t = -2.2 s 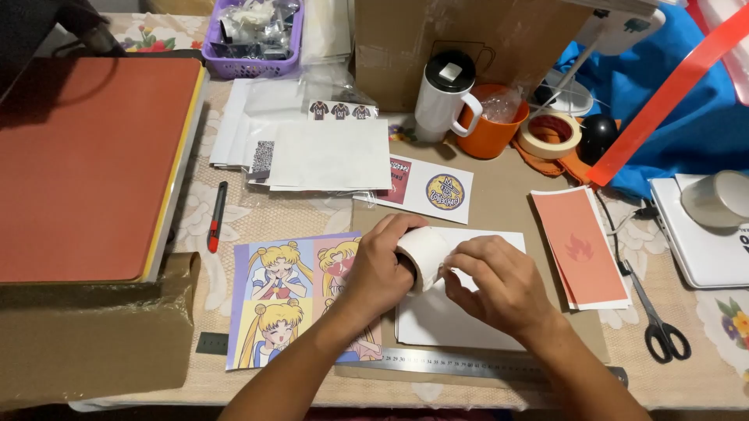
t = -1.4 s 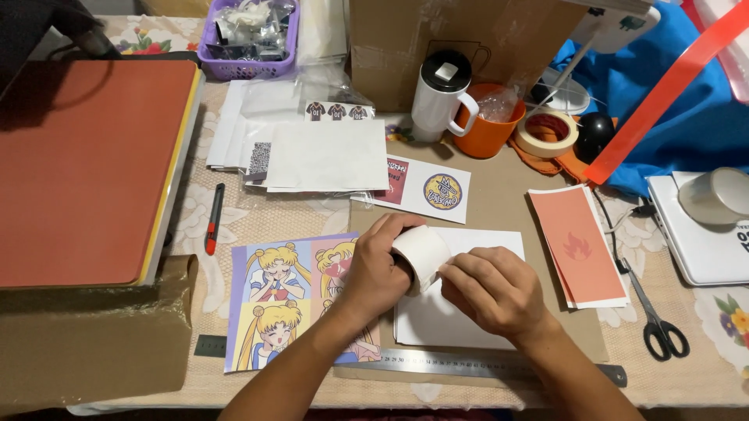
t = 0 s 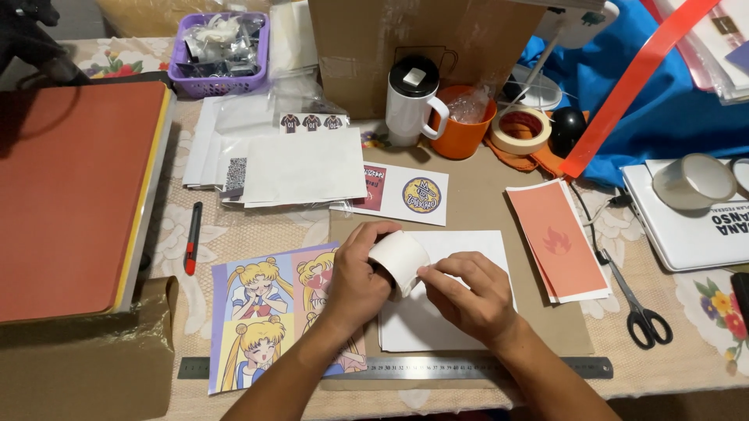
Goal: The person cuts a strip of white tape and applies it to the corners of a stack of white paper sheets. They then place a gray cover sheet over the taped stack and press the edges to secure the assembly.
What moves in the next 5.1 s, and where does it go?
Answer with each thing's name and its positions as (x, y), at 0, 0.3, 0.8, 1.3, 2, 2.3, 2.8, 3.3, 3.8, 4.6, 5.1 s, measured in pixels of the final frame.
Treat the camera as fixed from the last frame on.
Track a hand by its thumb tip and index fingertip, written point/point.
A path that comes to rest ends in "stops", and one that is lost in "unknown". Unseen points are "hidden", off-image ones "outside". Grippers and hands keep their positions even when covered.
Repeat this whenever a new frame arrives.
white tape roll: (399, 261) (401, 267) (406, 274) (412, 277) (415, 282) stops
left hand: (398, 253)/(398, 229) (403, 260)/(406, 236) (394, 271)/(405, 245) (422, 291)/(420, 253) (421, 280)/(422, 263) (420, 280)/(418, 257) (424, 287)/(419, 258) (421, 288)/(418, 263) (413, 283)/(420, 261) (417, 285)/(419, 264) (410, 279)/(418, 260)
right hand: (428, 270)/(418, 270) (430, 271)/(418, 273) (432, 277)/(423, 280) (438, 276)/(433, 275) (437, 280)/(432, 281) (435, 276)/(431, 267) (441, 276)/(435, 281) (441, 288)/(440, 287) (437, 283)/(433, 276) (440, 288)/(441, 287) (432, 280)/(434, 286)

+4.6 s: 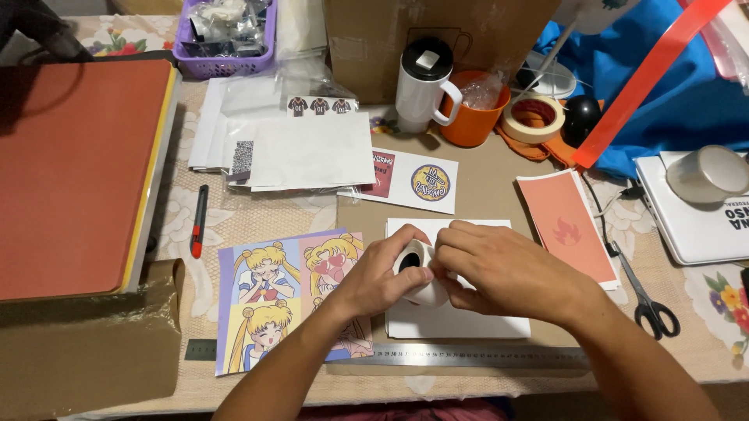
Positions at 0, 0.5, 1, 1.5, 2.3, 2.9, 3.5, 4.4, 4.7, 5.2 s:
white tape roll: (420, 271) (421, 270) (423, 272) (425, 275) (425, 275) (432, 280) (432, 276) (428, 260) (422, 256) (421, 253)
left hand: (428, 272)/(430, 251) (421, 266)/(428, 247) (419, 268)/(429, 249) (419, 271)/(432, 253) (412, 274)/(429, 254) (423, 298)/(443, 256) (423, 300)/(442, 246) (423, 280)/(430, 233) (418, 275)/(423, 229) (416, 272)/(422, 228)
right hand: (451, 276)/(452, 275) (445, 267)/(447, 273) (448, 271)/(447, 276) (455, 270)/(446, 281) (473, 265)/(470, 272) (462, 296)/(481, 275) (507, 280)/(525, 287) (591, 110)/(589, 97) (583, 75)/(568, 70) (578, 76)/(564, 57)

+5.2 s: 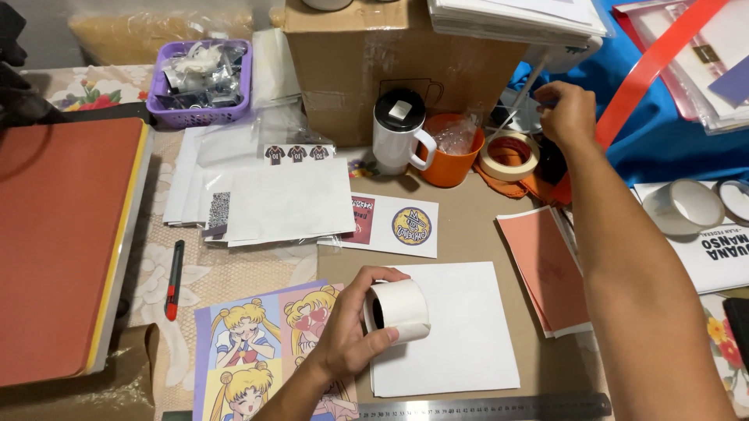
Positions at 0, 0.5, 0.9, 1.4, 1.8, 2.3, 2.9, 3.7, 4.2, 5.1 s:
left hand: (392, 334)/(399, 281) (389, 336)/(396, 280) (389, 343)/(393, 283) (397, 345)/(394, 286) (409, 373)/(392, 283) (387, 335)/(397, 273) (377, 275)/(404, 270) (400, 380)/(418, 288) (406, 335)/(392, 292) (431, 331)/(377, 258)
right hand: (548, 111)/(534, 93) (543, 107)/(542, 99) (421, 346)/(425, 323) (425, 336)/(430, 324) (436, 338)/(434, 314) (463, 347)/(469, 343) (508, 344)/(510, 338) (523, 303)/(518, 296) (517, 303)/(513, 297) (526, 303)/(526, 296)

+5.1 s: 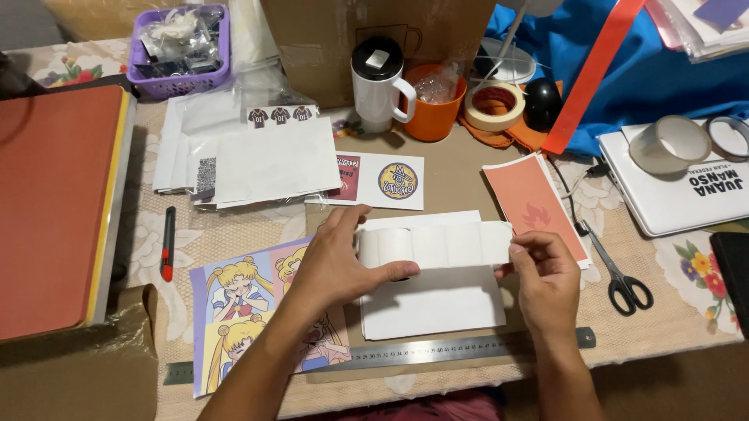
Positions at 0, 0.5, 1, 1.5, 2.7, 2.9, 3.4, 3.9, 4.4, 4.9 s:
white tape roll: (386, 251) (403, 264) stops
black-handled scissors: (618, 276) (618, 276) (618, 276) (619, 265) (498, 332) (492, 315) (484, 300) (483, 298) (480, 298) (476, 299)
left hand: (417, 271)/(365, 210) (479, 257)/(481, 225) (459, 244)/(472, 224) (449, 241)/(460, 224) (454, 254)/(463, 229) (458, 255)/(456, 234) stops
right hand: (515, 248)/(514, 241) (534, 253)/(536, 245) (664, 304)/(666, 301) (631, 291)/(638, 277) (519, 397)/(481, 339) (508, 371)/(470, 321) (500, 356)/(464, 308) (497, 353)/(465, 305) (488, 352)/(466, 309) (470, 341)/(467, 312)

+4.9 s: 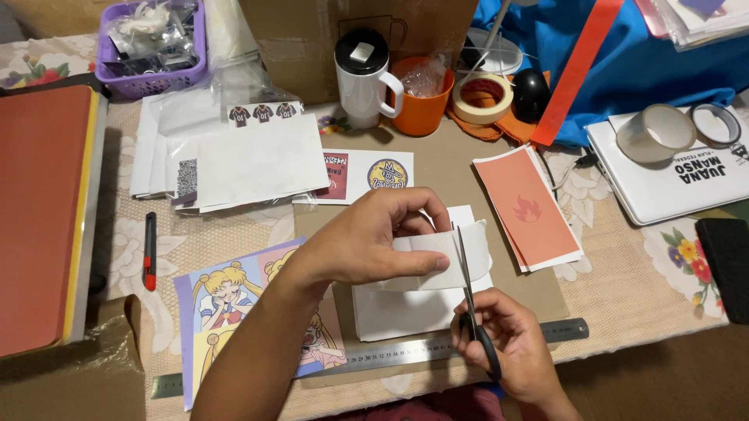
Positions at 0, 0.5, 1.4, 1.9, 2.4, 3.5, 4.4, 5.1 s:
black-handled scissors: (470, 304) (469, 301) (520, 248) (473, 323) (464, 305) (462, 301) (499, 255) (479, 336)
left hand: (445, 264)/(443, 239) (447, 265)/(443, 240) (433, 265)/(435, 256) (431, 254)/(437, 244) (437, 267)/(441, 258) (435, 263)/(439, 253) (440, 281)/(443, 261) (421, 242)/(427, 232)
right hand: (465, 346)/(460, 315) (458, 337)/(462, 315) (490, 275)/(498, 244) (474, 363)/(459, 328) (463, 340)/(447, 308) (454, 330)/(452, 310) (461, 281)/(483, 258) (478, 380)/(469, 352)

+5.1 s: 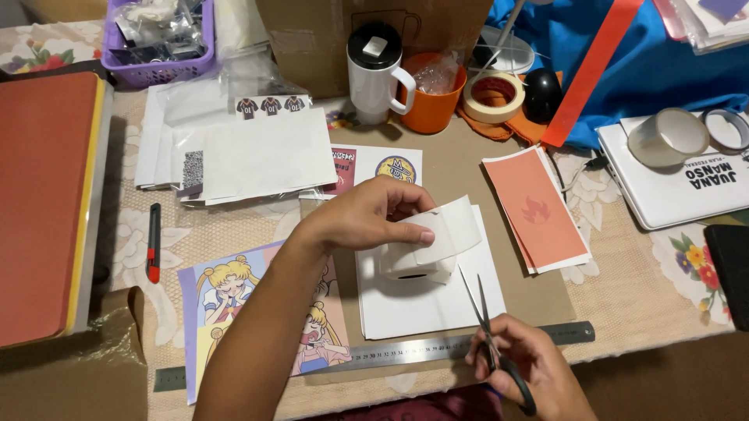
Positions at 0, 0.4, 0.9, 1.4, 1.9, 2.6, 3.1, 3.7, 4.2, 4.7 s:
white tape roll: (406, 258) (403, 262) (402, 263) (403, 263) (408, 258) (418, 254) (549, 109) (526, 41) (530, 46) (546, 45)
black-handled scissors: (488, 336) (467, 304) (464, 296) (462, 292) (490, 292) (597, 315) (638, 343) (623, 351) (660, 320) (605, 310)
left hand: (433, 240)/(438, 230) (442, 257)/(442, 248) (441, 256)/(439, 249) (441, 257)/(437, 247) (438, 251)/(436, 234) (403, 280)/(411, 221) (535, 108)/(523, 83) (516, 24)/(497, 29) (528, 44)/(503, 31) (444, 285)/(444, 234)
right hand: (488, 379)/(476, 352) (464, 334)/(454, 310) (460, 324)/(454, 305) (453, 323)/(455, 308) (479, 317)/(474, 294) (583, 336)/(572, 310) (616, 359)/(612, 337) (592, 365)/(606, 342) (628, 326)/(652, 314) (579, 326)/(593, 305)

